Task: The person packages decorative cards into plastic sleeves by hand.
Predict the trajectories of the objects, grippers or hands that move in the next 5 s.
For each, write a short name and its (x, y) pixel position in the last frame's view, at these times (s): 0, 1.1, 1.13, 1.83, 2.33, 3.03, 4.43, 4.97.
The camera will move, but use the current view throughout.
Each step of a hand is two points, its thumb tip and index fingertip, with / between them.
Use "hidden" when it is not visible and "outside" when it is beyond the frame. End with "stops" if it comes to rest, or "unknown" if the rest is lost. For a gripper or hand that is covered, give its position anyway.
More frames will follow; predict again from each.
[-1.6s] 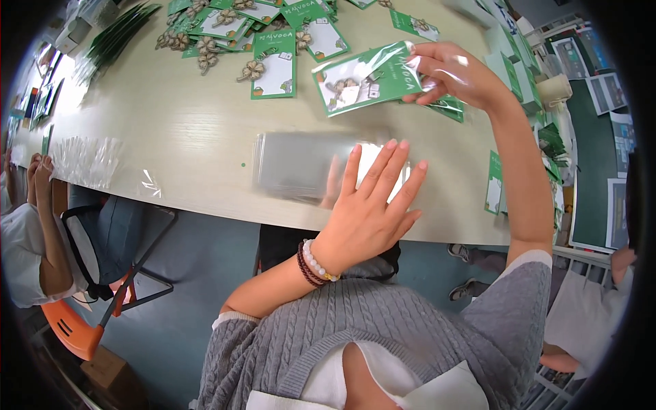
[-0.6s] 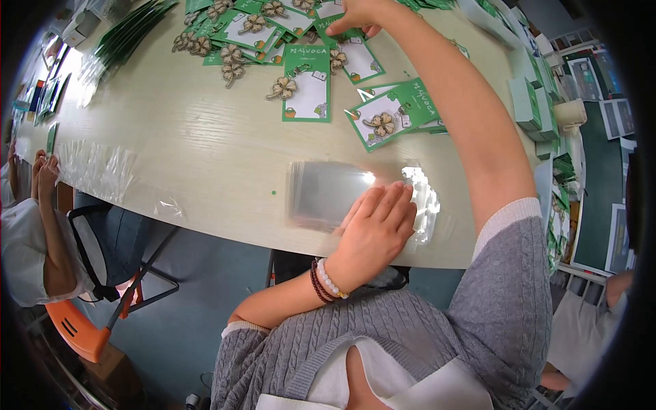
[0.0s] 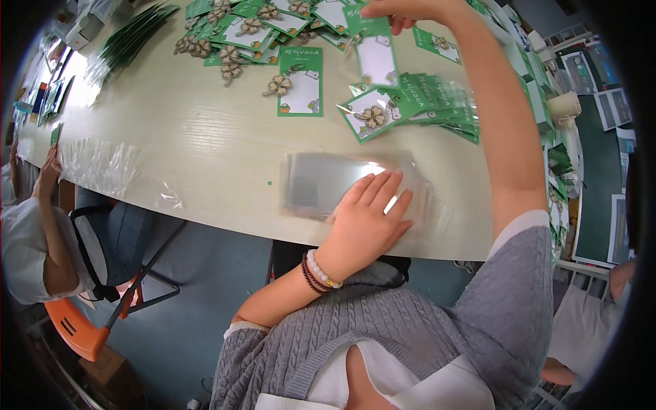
green card with clover charm: (373, 47) (448, 194) (448, 196) (461, 187) (447, 200) (438, 215) (391, 186) (585, 119)
clear plastic sleeve: (354, 187) (355, 191) (355, 192) (355, 189) (365, 192) (366, 191) (388, 185) (582, 138)
left hand: (404, 221)/(408, 190) (382, 212)/(381, 202) (385, 211)/(381, 201) (391, 198)/(388, 191) (402, 195)/(398, 167) (405, 199)/(402, 167) (426, 224)/(439, 187) (440, 257)/(472, 228)
right hand: (364, 11)/(381, 18) (478, 200)/(465, 185) (476, 201)/(464, 185) (491, 210)/(481, 184) (473, 228)/(475, 192) (459, 244)/(466, 206) (440, 200)/(424, 179) (559, 140)/(554, 122)

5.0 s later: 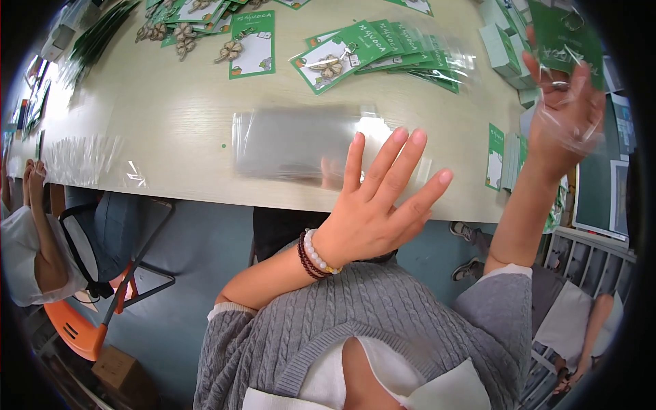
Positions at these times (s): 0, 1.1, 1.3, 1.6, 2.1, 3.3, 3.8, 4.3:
green card with clover charm: (566, 43) (323, 60) (365, 44) (377, 40) stops
green card with clover charm: (252, 44) (252, 44) (252, 44) (252, 44) (259, 45) (410, 153) (384, 143) (352, 140)
pile of sleeved green cards: (412, 50) (403, 56) (423, 53) stops
clear plastic sleeve: (567, 67) (331, 59) (371, 43) (382, 39) stops
clear plastic sleeve: (313, 147) (313, 147) (313, 147) (313, 147) (313, 147) (308, 144) (361, 136) (358, 140)
left hand: (418, 213)/(448, 173) (368, 167)/(350, 119) (366, 194)/(363, 154) (356, 183)/(359, 154) (368, 179)/(369, 151) (365, 143)/(363, 111) (383, 155)/(389, 119) (414, 178)/(431, 137)
right hand: (539, 68)/(531, 51) (315, 71)/(301, 49) (356, 51)/(345, 31) (267, 27)/(269, 13) (273, 17)/(290, 12) (440, 154)/(425, 123) (423, 141)/(406, 115) (407, 142)/(387, 132)

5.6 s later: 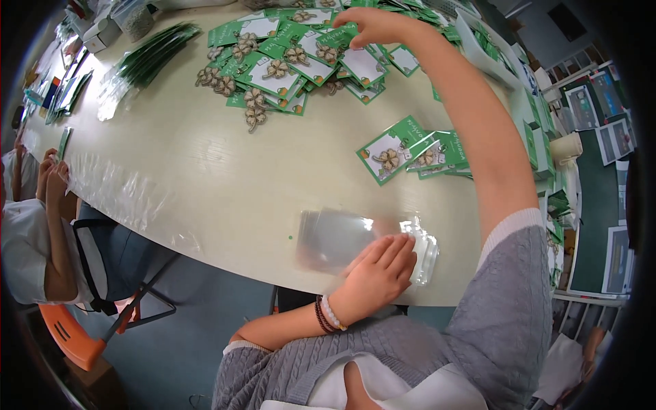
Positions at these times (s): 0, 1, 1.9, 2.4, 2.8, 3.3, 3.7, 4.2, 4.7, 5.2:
green card with clover charm: (358, 59) (472, 235) (426, 266) (425, 268) (419, 259) (400, 242) (391, 231) (418, 165) (401, 125) (447, 140)
pile of sleeved green cards: (458, 160) (458, 160) (458, 160) (458, 160) (458, 160) (458, 160) (458, 160) (458, 160) (458, 160) (473, 159)
clear plastic sleeve: (361, 243) (353, 241) (359, 238) (373, 238) (389, 243) (402, 244) (397, 232) (429, 160) (407, 120) (455, 140)
left hand: (406, 281)/(412, 255) (394, 253)/(401, 239) (401, 260)/(408, 244) (410, 265)/(418, 243) (414, 273)/(426, 249) (431, 292)/(447, 267) (442, 306)/(463, 285) (426, 283)/(452, 251) (383, 161)/(385, 114) (429, 164)/(438, 117)
right hand: (354, 44)/(343, 28) (502, 241)/(496, 212) (449, 278)/(445, 251) (447, 279)/(446, 251) (443, 274)/(442, 246) (436, 271)/(424, 241) (437, 260)/(427, 254) (464, 158)/(454, 153) (423, 111)/(428, 97) (498, 115)/(495, 105)

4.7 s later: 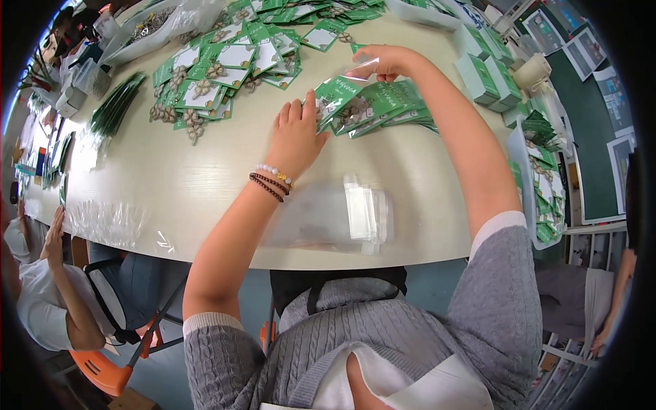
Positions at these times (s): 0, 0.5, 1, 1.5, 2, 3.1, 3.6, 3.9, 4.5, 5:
green card with clover charm: (333, 97) (383, 96) (372, 96) stops
green card with clover charm: hidden hidden (239, 51) (249, 52) (358, 94) (434, 221) (391, 222) (383, 219) (339, 211) (410, 145)
pile of sleeved green cards: (398, 107) (420, 107) (406, 122) stops
clear plastic sleeve: (340, 91) (394, 94) (380, 95) stops
clear plastic sleeve: (323, 215) (323, 215) (323, 215) (323, 215) (323, 215) (306, 213) (310, 212) (337, 211) (344, 213) (417, 145)
left hand: (323, 136)/(308, 92) (370, 125)/(364, 77) (258, 360)/(334, 367) (190, 345)/(224, 352) (358, 243)/(358, 217) (345, 216)/(344, 201) (355, 218)/(355, 192) (365, 231)/(371, 205) (402, 256)/(415, 228) (404, 266)/(428, 249)
right hand: (346, 76)/(355, 63) (427, 54)/(425, 46) (239, 34)/(247, 33) (229, 44)/(238, 34) (380, 68)/(375, 70) (467, 214)/(454, 185) (413, 238)/(417, 200) (409, 230)/(404, 196) (386, 237)/(374, 215) (466, 146)/(462, 147)

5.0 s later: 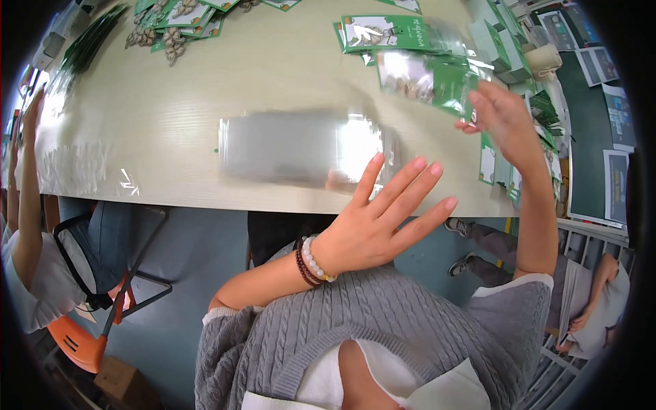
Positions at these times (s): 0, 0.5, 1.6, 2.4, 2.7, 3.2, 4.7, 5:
green card with clover charm: (428, 81) (454, 68) (354, 34) stops
green card with clover charm: hidden hidden outside outside (367, 22) (431, 121) (413, 165) (423, 163)
clear plastic sleeve: (436, 83) (464, 71) (360, 33) stops
left hand: (410, 217)/(444, 198) (395, 209)/(423, 173) (361, 190)/(371, 166) (366, 173)/(361, 162) (354, 165)/(353, 151) (335, 155)/(334, 150) (396, 234)/(396, 184) (328, 188)/(336, 162)
right hand: (490, 95)/(482, 95) (492, 85)/(504, 103) outside outside outside (460, 94)/(449, 105) (458, 158)/(437, 137) (466, 159)/(447, 139)

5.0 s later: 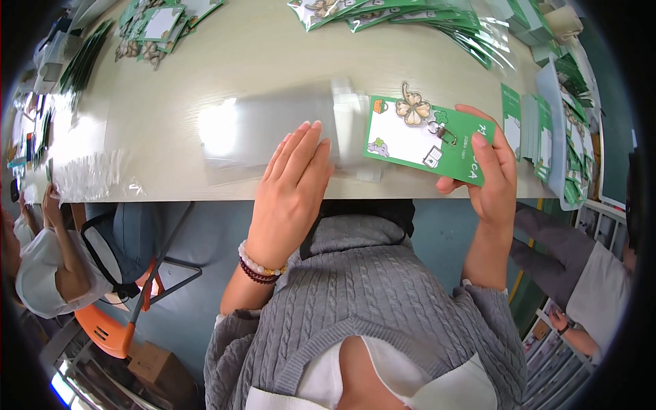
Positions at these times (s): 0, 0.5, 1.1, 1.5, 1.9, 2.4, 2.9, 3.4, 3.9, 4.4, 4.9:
green card with clover charm: (428, 138) (425, 136) (421, 133) (402, 157) (407, 163) (382, 137) (364, 145) (318, 104) (340, 30) (300, 19) (300, 19)
clear plastic sleeve: (279, 127) (278, 129) (284, 126) (287, 128) (286, 128) (308, 127) (330, 133) (320, 105) (340, 21) (281, 16) (281, 16)
left hand: (323, 171)/(327, 143) (344, 165)/(346, 147) (359, 141)/(344, 102) (351, 144)/(344, 95) (350, 147)/(349, 100) (362, 150)/(359, 106) (379, 160)/(376, 111) (422, 181)/(427, 115) (390, 181)/(384, 118) (360, 164)/(350, 124) (364, 164)/(348, 129)

